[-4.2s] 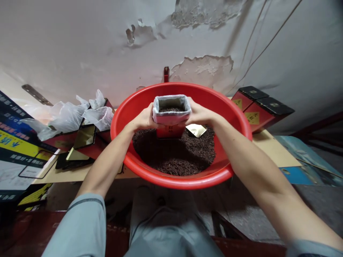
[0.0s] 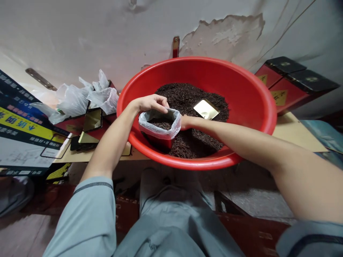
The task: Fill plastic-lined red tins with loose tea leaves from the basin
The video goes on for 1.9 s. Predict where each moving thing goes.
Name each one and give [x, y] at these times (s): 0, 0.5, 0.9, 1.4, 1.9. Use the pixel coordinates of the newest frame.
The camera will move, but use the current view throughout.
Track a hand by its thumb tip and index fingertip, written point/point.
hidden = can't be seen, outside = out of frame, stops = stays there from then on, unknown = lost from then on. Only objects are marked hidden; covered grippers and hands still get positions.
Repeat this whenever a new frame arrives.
red tea tin: [160, 131] [167, 127] [162, 132] stops
translucent plastic liner bag: [160, 123] [169, 112] [161, 126] stops
left hand: [168, 115]/[162, 109] [175, 108]/[170, 104] [171, 113]/[168, 112] [168, 110]/[164, 107] [166, 108]/[165, 107]

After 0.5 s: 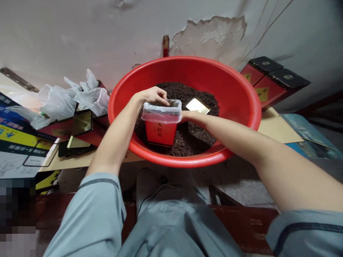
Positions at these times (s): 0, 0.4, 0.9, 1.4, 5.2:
red tea tin: [161, 126] [157, 132] [158, 130] [158, 132] [155, 131]
translucent plastic liner bag: [162, 111] [155, 125] [157, 122] [157, 124] [154, 124]
left hand: [168, 107]/[162, 104] [164, 112]/[162, 111] [161, 110]/[157, 107] [159, 107]/[158, 106] [159, 111]/[163, 111]

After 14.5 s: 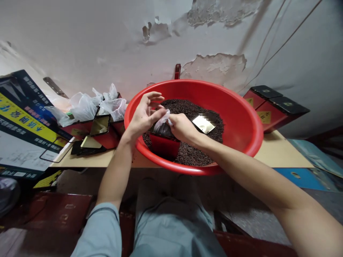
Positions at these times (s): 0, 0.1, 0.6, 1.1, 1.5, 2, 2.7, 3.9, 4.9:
red tea tin: [165, 143] [165, 143] [172, 142] [166, 146] [166, 146] [166, 146] [166, 146] [169, 146] [167, 141]
translucent plastic liner bag: [163, 123] [167, 122] [168, 119] [165, 124] [168, 120] [165, 130] [168, 128] [168, 136] [169, 133]
left hand: [167, 119]/[162, 99] [165, 138]/[162, 103] [170, 147]/[168, 108] [166, 125]/[156, 124] [168, 123]/[167, 122] [167, 141]/[172, 123] [173, 130]/[170, 130] [167, 147]/[175, 130] [170, 145]/[170, 139]
right hand: [170, 122]/[163, 125] [172, 121]/[166, 125] [169, 115]/[168, 121] [163, 114]/[167, 116] [162, 132]/[161, 122] [165, 129]/[165, 133] [170, 125]/[169, 122] [183, 139]/[169, 142] [196, 130]/[196, 118]

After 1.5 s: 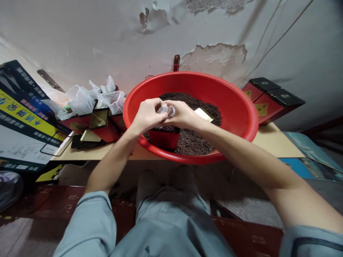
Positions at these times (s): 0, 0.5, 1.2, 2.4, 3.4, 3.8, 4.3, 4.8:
black and gold tin lid: [203, 115] [203, 115] [203, 115] [203, 115] [199, 117] [197, 112] [168, 106] [153, 125]
translucent plastic liner bag: [166, 111] [163, 121] [167, 119] [167, 127] [167, 125] [167, 125] [167, 127] hidden
left hand: [167, 114]/[166, 113] [166, 131]/[170, 115] [171, 121]/[168, 121] [165, 138]/[173, 122] [169, 135]/[168, 130] [169, 136]/[169, 130] [169, 135]/[169, 128] [147, 137]/[149, 132]
right hand: [161, 123]/[159, 113] [164, 121]/[164, 125] [168, 116]/[167, 113] [181, 130]/[167, 133] [194, 123]/[195, 111] [193, 115]/[194, 104] [177, 116]/[192, 110] [166, 139]/[160, 124]

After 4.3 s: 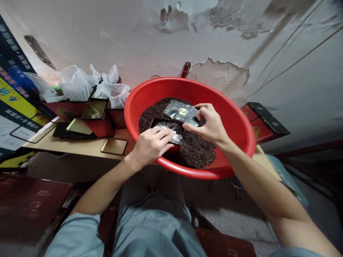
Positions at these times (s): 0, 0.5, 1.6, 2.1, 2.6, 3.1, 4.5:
red tea tin: [167, 139] [163, 145] [167, 143] [165, 142] [166, 134] outside [257, 133]
black and gold tin lid: [181, 113] [164, 131] [169, 130] [168, 131] [173, 129] outside [274, 125]
left hand: [172, 143]/[173, 135] [150, 142]/[153, 136] [162, 147]/[166, 114] [163, 142]/[163, 115] [159, 141]/[168, 111] outside [261, 125]/[272, 117]
right hand: [184, 124]/[201, 121] [168, 146]/[164, 129] [171, 145]/[172, 121] [169, 144]/[172, 120] [169, 147]/[173, 117] [305, 151]/outside [255, 130]/[279, 127]

